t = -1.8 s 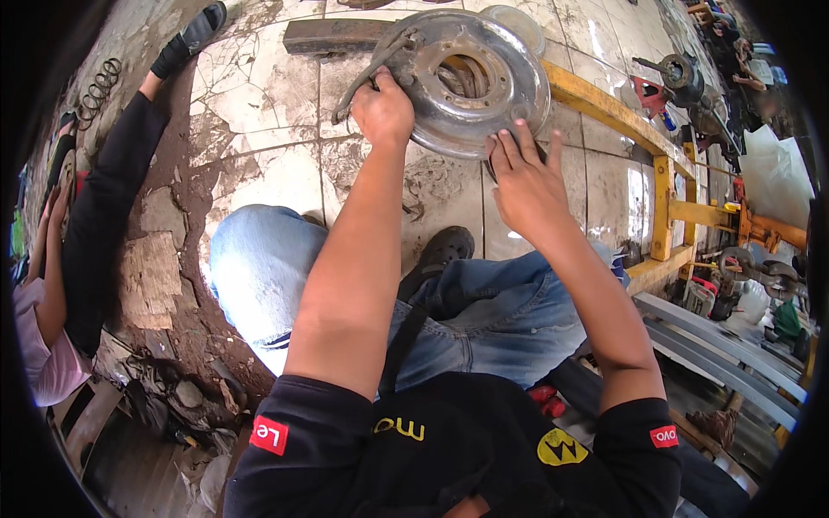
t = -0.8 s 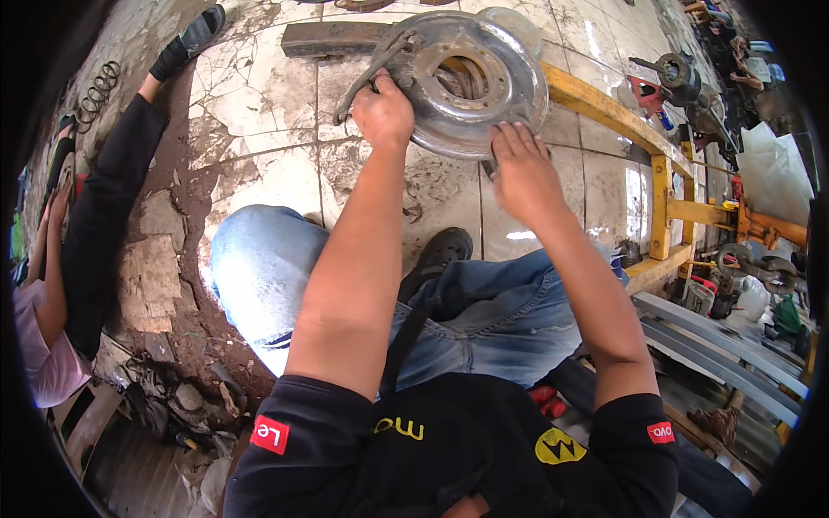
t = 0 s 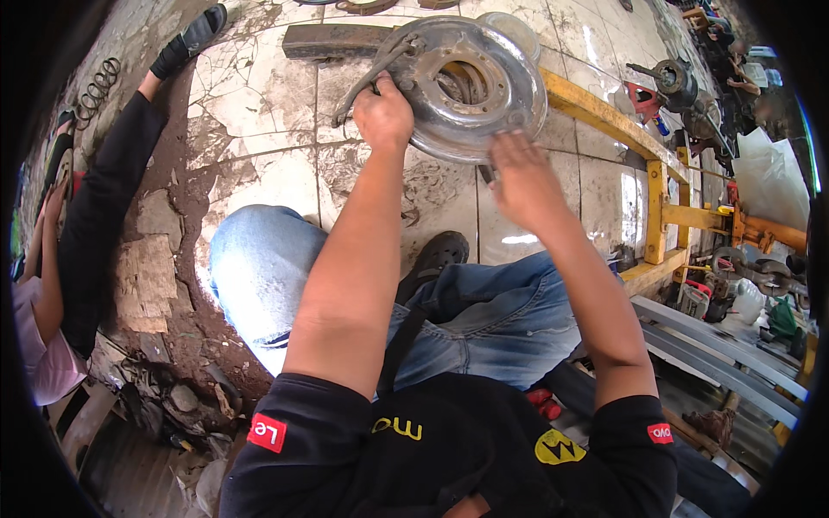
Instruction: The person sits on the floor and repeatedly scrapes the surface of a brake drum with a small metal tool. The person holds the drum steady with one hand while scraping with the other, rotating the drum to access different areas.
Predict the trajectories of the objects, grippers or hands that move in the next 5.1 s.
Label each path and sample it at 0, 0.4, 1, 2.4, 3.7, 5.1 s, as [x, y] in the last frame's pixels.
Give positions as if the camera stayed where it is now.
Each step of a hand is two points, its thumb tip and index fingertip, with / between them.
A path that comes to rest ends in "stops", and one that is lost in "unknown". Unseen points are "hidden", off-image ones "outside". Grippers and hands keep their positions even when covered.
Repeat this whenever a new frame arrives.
small dark sandpaper piece: [513, 155] [501, 171] [485, 167] [473, 160] [462, 154] [447, 154]
right hand: [500, 178]/[495, 134] [510, 175]/[493, 141] [503, 180]/[483, 145] [490, 180]/[477, 152] [474, 170]/[463, 144] [464, 175]/[449, 142]

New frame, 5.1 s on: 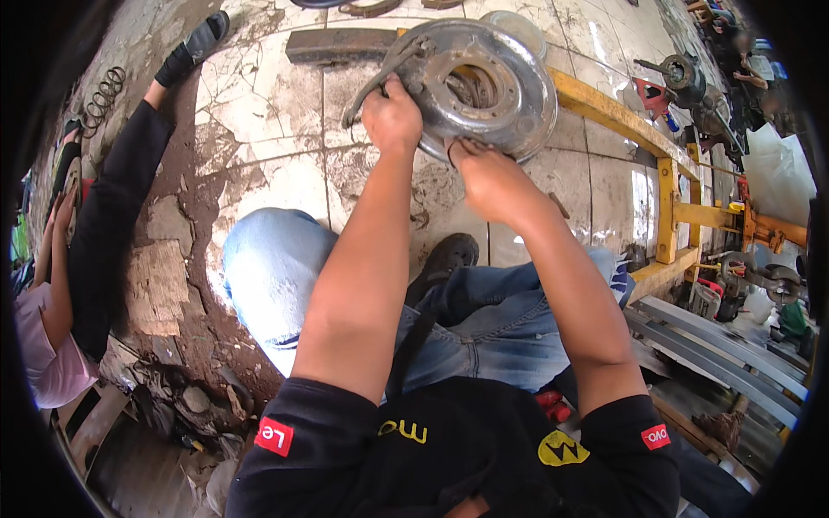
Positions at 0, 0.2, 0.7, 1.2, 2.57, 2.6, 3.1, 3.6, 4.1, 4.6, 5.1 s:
small dark sandpaper piece: [456, 155] [462, 152] [510, 161] [490, 154] [473, 152] [472, 154] [478, 153] [479, 167] [476, 163] [476, 163] [485, 173]
right hand: [473, 177]/[458, 143] [479, 179]/[461, 142] [517, 183]/[482, 138] [486, 184]/[485, 140] [502, 178]/[475, 143] [497, 178]/[472, 144] [502, 182]/[468, 129] [460, 192]/[461, 117] [459, 184]/[467, 119] [458, 184]/[467, 120] [464, 193]/[471, 124]

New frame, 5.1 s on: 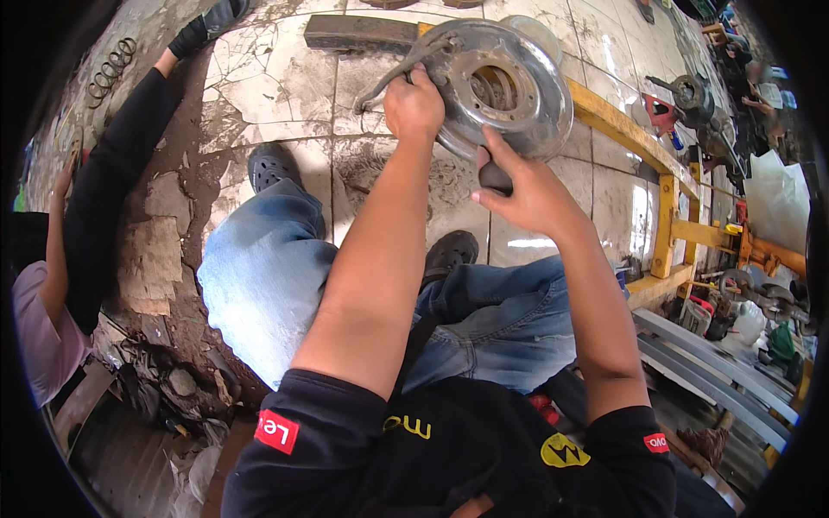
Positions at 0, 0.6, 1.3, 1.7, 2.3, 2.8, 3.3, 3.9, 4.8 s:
small dark sandpaper piece: [495, 176] [492, 173] [484, 173] [484, 187] [480, 169] [485, 174] [472, 153] [474, 154] [497, 182]
left hand: [418, 62]/[406, 80] [418, 66]/[405, 83] [412, 66]/[399, 83] [416, 66]/[403, 83] [417, 67]/[406, 84] [413, 66]/[404, 86] [414, 68]/[404, 82] [417, 68]/[407, 83] [430, 68]/[434, 79]
right hand: [473, 194]/[484, 126] [469, 197]/[479, 124] [462, 200]/[469, 127] [457, 204]/[467, 130] [465, 165]/[471, 125] [488, 153]/[486, 133] [473, 160]/[472, 140] [472, 166]/[473, 143] [492, 195]/[499, 151]

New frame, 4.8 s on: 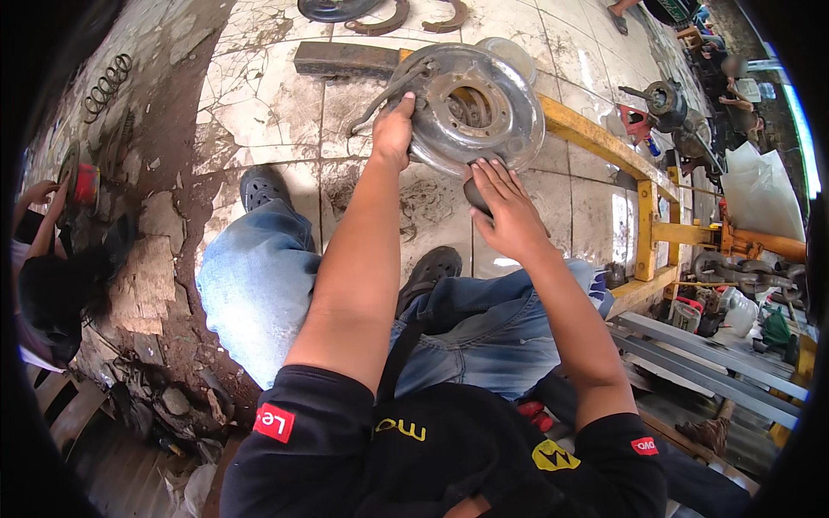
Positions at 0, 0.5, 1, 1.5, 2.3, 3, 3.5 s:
round metal brake backing plate with lever: [468, 110] [466, 110] [455, 110] [379, 95] [380, 94] stops
small dark sandpaper piece: [477, 194] [567, 151] [541, 133] [472, 79] [428, 138] [420, 156] [407, 149]
left hand: [412, 90]/[416, 101] [411, 92]/[426, 93] [394, 114]/[401, 106] [316, 123]/[327, 112] [331, 103]/[319, 140] [334, 102]/[321, 136] [331, 103]/[313, 130]
right hand: [472, 207]/[477, 165] [577, 143]/[572, 140] [533, 127]/[543, 124] [460, 79]/[474, 66] [434, 158]/[426, 127] [423, 177]/[419, 144] [410, 166]/[399, 139]

